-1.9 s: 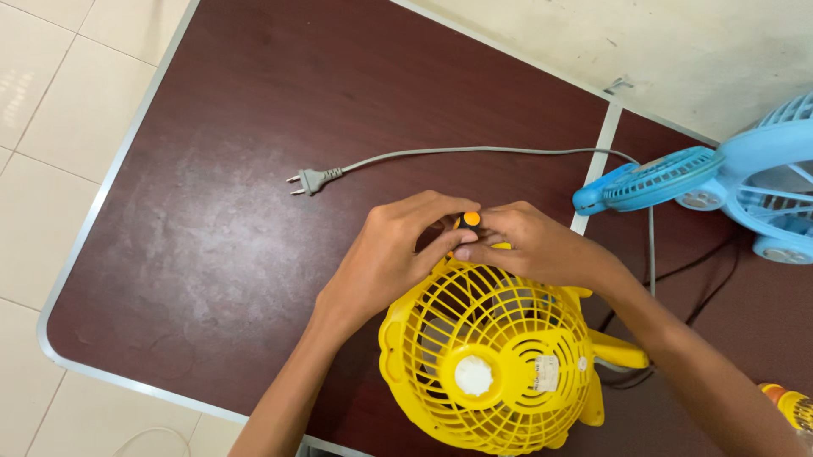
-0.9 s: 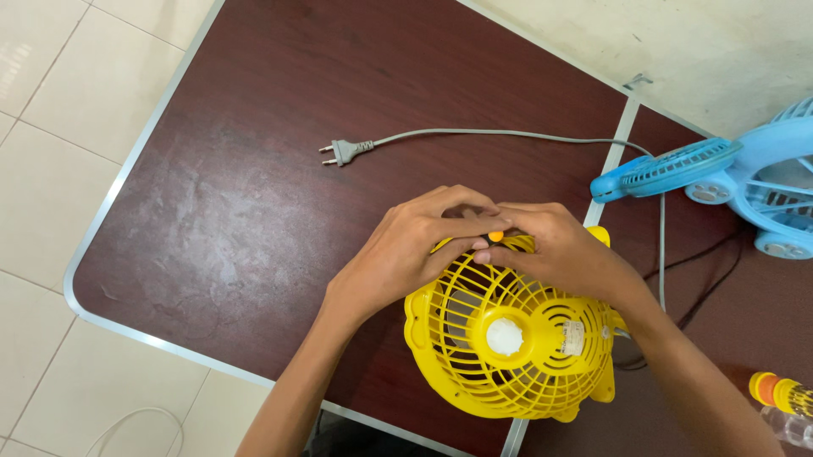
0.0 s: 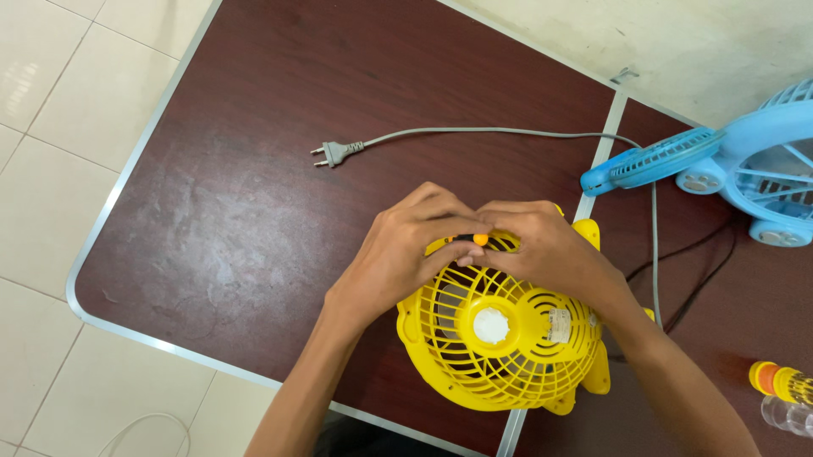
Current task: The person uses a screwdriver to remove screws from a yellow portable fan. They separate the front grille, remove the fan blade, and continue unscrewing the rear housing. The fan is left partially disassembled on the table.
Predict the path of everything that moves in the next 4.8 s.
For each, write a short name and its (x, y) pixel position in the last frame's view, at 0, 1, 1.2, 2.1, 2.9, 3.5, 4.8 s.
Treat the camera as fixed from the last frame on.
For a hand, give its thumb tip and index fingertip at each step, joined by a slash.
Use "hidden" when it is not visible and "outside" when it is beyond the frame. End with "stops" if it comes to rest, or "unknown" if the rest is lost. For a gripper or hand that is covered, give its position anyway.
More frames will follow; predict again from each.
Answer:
left hand: (474, 256)/(484, 227) (471, 260)/(477, 235) (473, 256)/(475, 230) (466, 255)/(478, 231) (477, 255)/(470, 231) (449, 256)/(484, 226) (469, 262)/(488, 237)
right hand: (466, 261)/(468, 235) (467, 260)/(459, 229) (465, 257)/(465, 213) (459, 256)/(464, 214) (465, 257)/(458, 216) (464, 258)/(457, 206) (468, 264)/(459, 214)

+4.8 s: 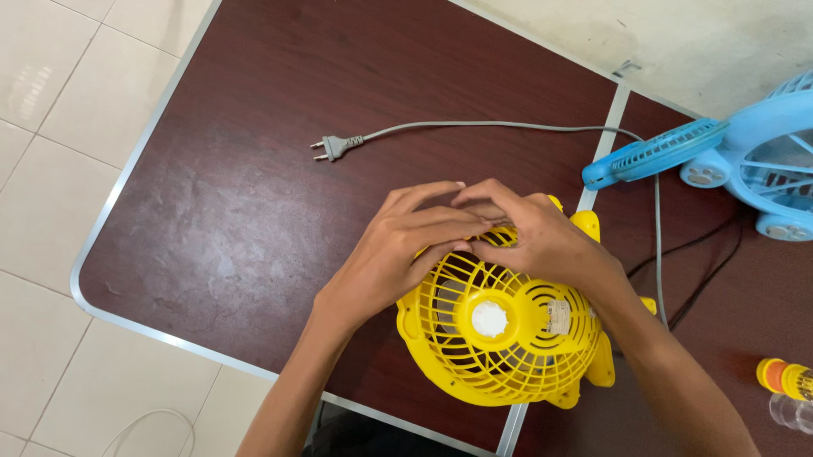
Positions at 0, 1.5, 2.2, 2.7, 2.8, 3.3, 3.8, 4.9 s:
left hand: (466, 249)/(484, 224) (478, 248)/(468, 218) (470, 252)/(460, 226) (471, 254)/(468, 219) (465, 251)/(461, 216) (466, 246)/(474, 220) (473, 249)/(457, 222) (460, 247)/(462, 216)
right hand: (465, 252)/(456, 203) (462, 254)/(454, 201) (455, 256)/(446, 189) (467, 239)/(448, 198) (459, 250)/(449, 198) (456, 252)/(451, 198) (458, 249)/(447, 195) (460, 252)/(455, 164)

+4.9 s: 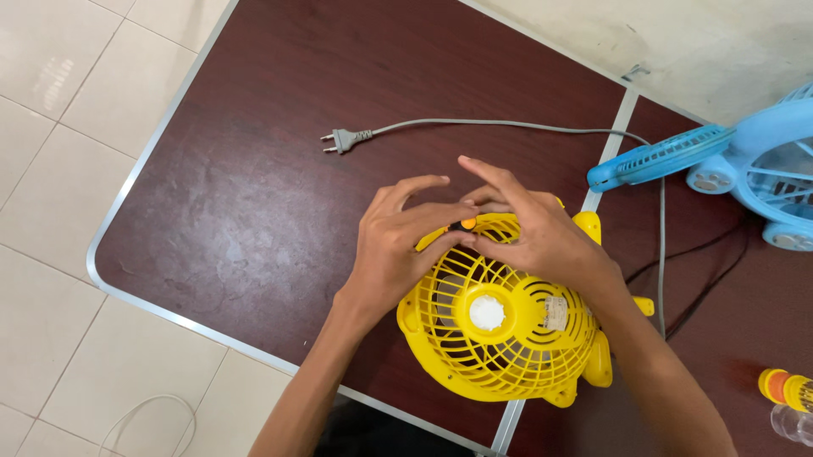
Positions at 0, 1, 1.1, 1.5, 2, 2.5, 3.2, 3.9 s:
left hand: (465, 240)/(468, 209) (471, 234)/(483, 204) (474, 233)/(483, 207) (483, 245)/(467, 217) (477, 243)/(469, 217) (472, 240)/(470, 210) (477, 242)/(469, 215) (471, 231)/(482, 198)
right hand: (465, 246)/(463, 158) (467, 240)/(461, 172) (470, 240)/(462, 175) (469, 249)/(461, 179) (468, 248)/(463, 177) (467, 243)/(463, 173) (470, 245)/(461, 179) (473, 241)/(462, 169)

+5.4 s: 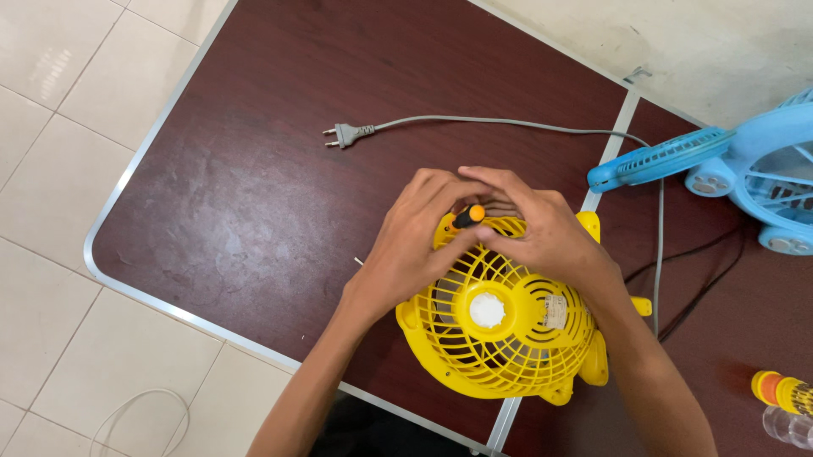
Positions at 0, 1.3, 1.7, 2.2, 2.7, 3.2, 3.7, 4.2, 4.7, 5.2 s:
black and orange screwdriver: (467, 217) (582, 188) (605, 191) (611, 191) (630, 195) (664, 217) (649, 234) (634, 266) (494, 302) (488, 302)
yellow fan body with rear housing and blade: (499, 302) (530, 305) (530, 305) (507, 308) (508, 310) (522, 301) (528, 304) (525, 306) (529, 308) (524, 313)
left hand: (485, 233)/(482, 196) (581, 203)/(589, 172) (589, 200)/(594, 178) (531, 221)/(534, 208) (529, 212)/(533, 209) (563, 212)/(563, 205) (557, 241)/(548, 225) (480, 239)/(476, 220) (436, 266)/(429, 251) (426, 265)/(420, 258)
right hand: (474, 234)/(468, 170) (570, 211)/(577, 151) (591, 215)/(600, 167) (597, 209)/(609, 171) (617, 206)/(628, 169) (650, 222)/(664, 194) (629, 244)/(646, 215) (600, 265)/(636, 245) (484, 318)/(475, 289) (483, 314)/(476, 290)

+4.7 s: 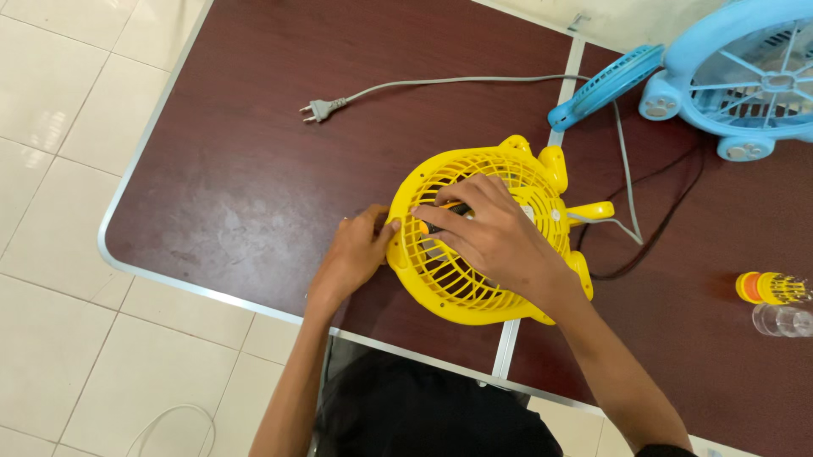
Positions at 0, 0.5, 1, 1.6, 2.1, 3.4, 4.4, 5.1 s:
black and orange screwdriver: (436, 222) (432, 225) (477, 239) (507, 240) (635, 243) (779, 218) (642, 188) (602, 192)
yellow fan body with rear housing and blade: (480, 235) (479, 239) (484, 233) (489, 233) (530, 230) (655, 198) (562, 161) (560, 158)
yellow front grille: hidden hidden hidden hidden (458, 228) (632, 191) (557, 167) (521, 161)
left hand: (396, 219)/(391, 210) (390, 222)/(385, 219) (398, 235)/(392, 219) (400, 230)/(394, 212) (469, 241)/(444, 199) (674, 228)/(637, 143) (583, 181)/(555, 98) (536, 204)/(497, 125)
right hand: (432, 240)/(415, 211) (432, 238)/(418, 214) (471, 249)/(466, 223) (494, 242)/(499, 223) (608, 234)/(630, 214) (769, 212)/(769, 192) (611, 192)/(639, 159) (585, 201)/(604, 168)

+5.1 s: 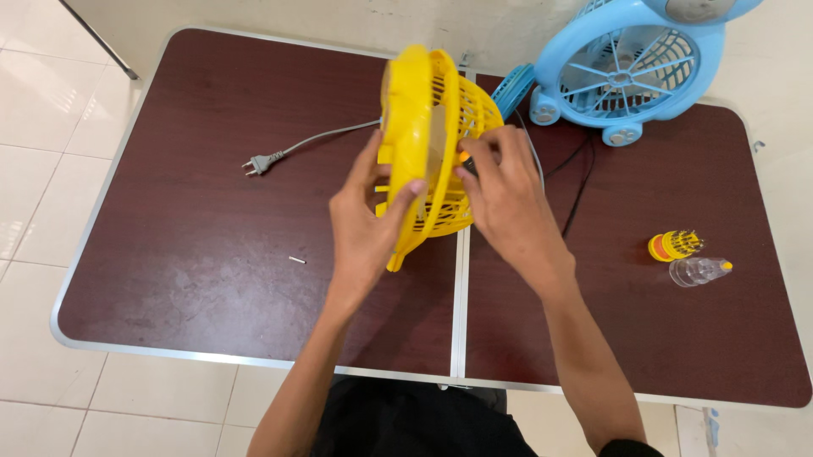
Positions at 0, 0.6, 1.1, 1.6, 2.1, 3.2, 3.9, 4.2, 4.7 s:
black and orange screwdriver: (469, 164) (495, 167) (498, 169) (484, 178) (422, 241) (288, 209) (282, 187) (289, 191) (257, 203)
yellow front grille: (404, 150) (375, 147) (343, 140) (322, 146) (311, 145) (250, 155) (227, 163) (233, 167) (187, 182)
left hand: (421, 182)/(381, 126) (387, 170)/(349, 120) (337, 164)/(302, 124) (309, 174)/(267, 131) (305, 179)/(254, 136) (205, 197)/(192, 181) (210, 213)/(200, 189) (221, 209)/(213, 193) (161, 231)/(157, 211)
right hand: (460, 174)/(463, 144) (480, 175)/(484, 148) (483, 173)/(485, 149) (468, 183)/(470, 160) (399, 237)/(404, 212) (280, 229)/(273, 219) (268, 208)/(259, 189) (279, 212)/(278, 199) (246, 223)/(241, 211)

